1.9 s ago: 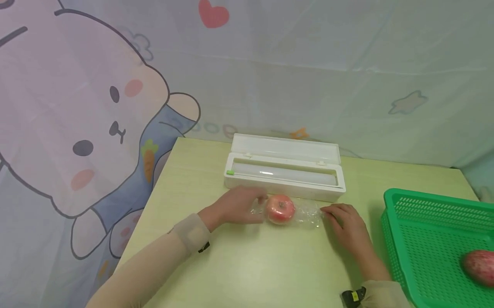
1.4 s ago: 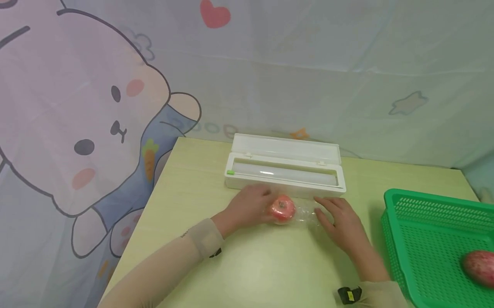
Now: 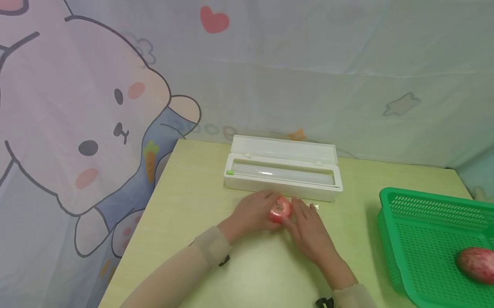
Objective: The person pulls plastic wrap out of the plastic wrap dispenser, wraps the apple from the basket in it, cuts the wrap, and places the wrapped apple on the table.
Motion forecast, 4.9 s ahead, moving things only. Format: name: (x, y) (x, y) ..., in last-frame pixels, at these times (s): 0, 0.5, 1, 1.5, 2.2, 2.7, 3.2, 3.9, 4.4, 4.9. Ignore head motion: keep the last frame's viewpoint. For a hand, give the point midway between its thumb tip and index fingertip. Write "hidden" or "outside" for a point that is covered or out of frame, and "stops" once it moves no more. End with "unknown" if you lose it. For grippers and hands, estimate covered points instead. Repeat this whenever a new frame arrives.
red apple: (280, 210) (281, 208) (285, 206) (289, 207) (289, 209) (288, 211) (293, 211) stops
left hand: (285, 206) (286, 206) (290, 204) (293, 203) (294, 205) (293, 206) (294, 205) (289, 203) (287, 196) (278, 195)
right hand: (292, 205) (294, 202) (301, 198) (306, 197) (307, 199) (303, 199) stops

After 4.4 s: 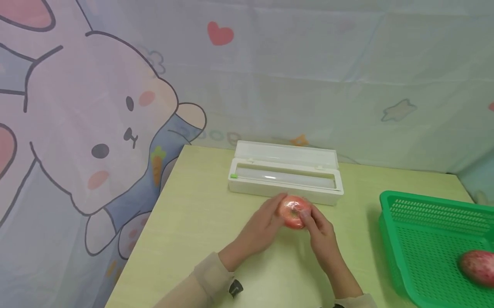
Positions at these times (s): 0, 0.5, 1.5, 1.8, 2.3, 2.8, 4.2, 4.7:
red apple: (294, 211) (295, 212) (291, 216) (291, 216) (290, 213) (290, 213) (301, 221) (306, 223)
clear plastic wrap sheet: (294, 211) (295, 212) (291, 216) (291, 216) (290, 213) (290, 213) (301, 221) (306, 223)
left hand: (290, 198) (281, 197) (289, 205) (286, 204) (284, 200) (286, 199) (292, 211) (298, 210)
right hand: (304, 201) (305, 201) (301, 204) (300, 203) (290, 206) (291, 206) (303, 214) (308, 216)

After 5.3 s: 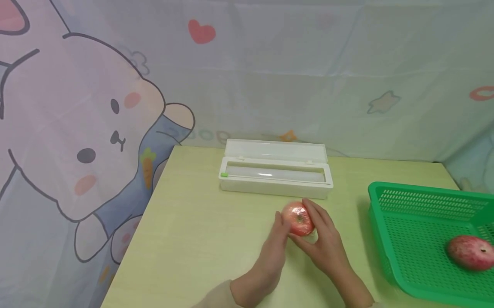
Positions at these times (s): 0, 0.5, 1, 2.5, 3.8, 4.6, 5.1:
red apple: (298, 219) (306, 224) (322, 253) (362, 295) hidden (361, 291) (361, 291)
clear plastic wrap sheet: (298, 219) (306, 224) (322, 253) (362, 295) hidden (357, 291) (357, 291)
left hand: (288, 209) (294, 214) (313, 242) (354, 284) (279, 223) (246, 179) (248, 173)
right hand: (300, 213) (305, 218) (318, 243) (356, 279) (316, 244) (288, 191) (299, 179)

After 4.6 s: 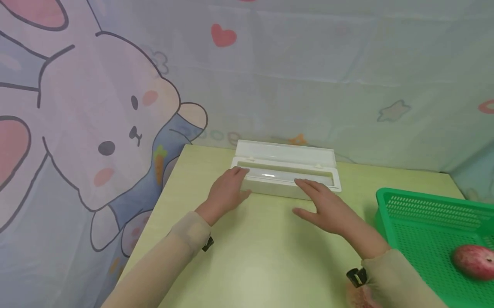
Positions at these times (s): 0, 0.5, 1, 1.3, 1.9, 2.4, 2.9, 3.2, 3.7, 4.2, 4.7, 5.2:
clear plastic wrap sheet: hidden hidden hidden hidden hidden hidden (285, 177) (286, 176) (287, 175) (286, 173) (287, 169) (289, 166)
left hand: (256, 179) (258, 173) (259, 174) (259, 175) (259, 177) (259, 178) (258, 178) (259, 178) (259, 174) (258, 169) (259, 159) (260, 153)
right hand: (298, 193) (307, 181) (313, 181) (315, 183) (317, 184) (318, 184) (318, 183) (319, 181) (320, 176) (320, 172) (322, 167) (325, 162)

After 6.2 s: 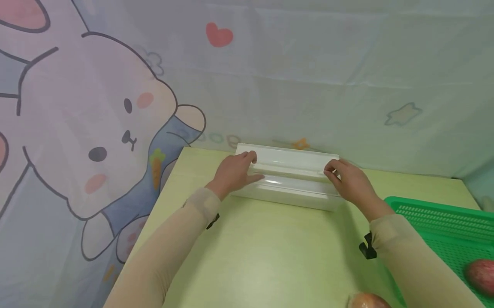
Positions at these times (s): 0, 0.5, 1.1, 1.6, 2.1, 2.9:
clear plastic wrap sheet: (289, 175) (290, 175) (290, 173) (292, 169) (293, 163) (295, 155)
left hand: (264, 167) (260, 164) (261, 160) (262, 153) (263, 145) (262, 132)
right hand: (326, 172) (326, 172) (330, 167) (334, 162) (339, 153) (346, 139)

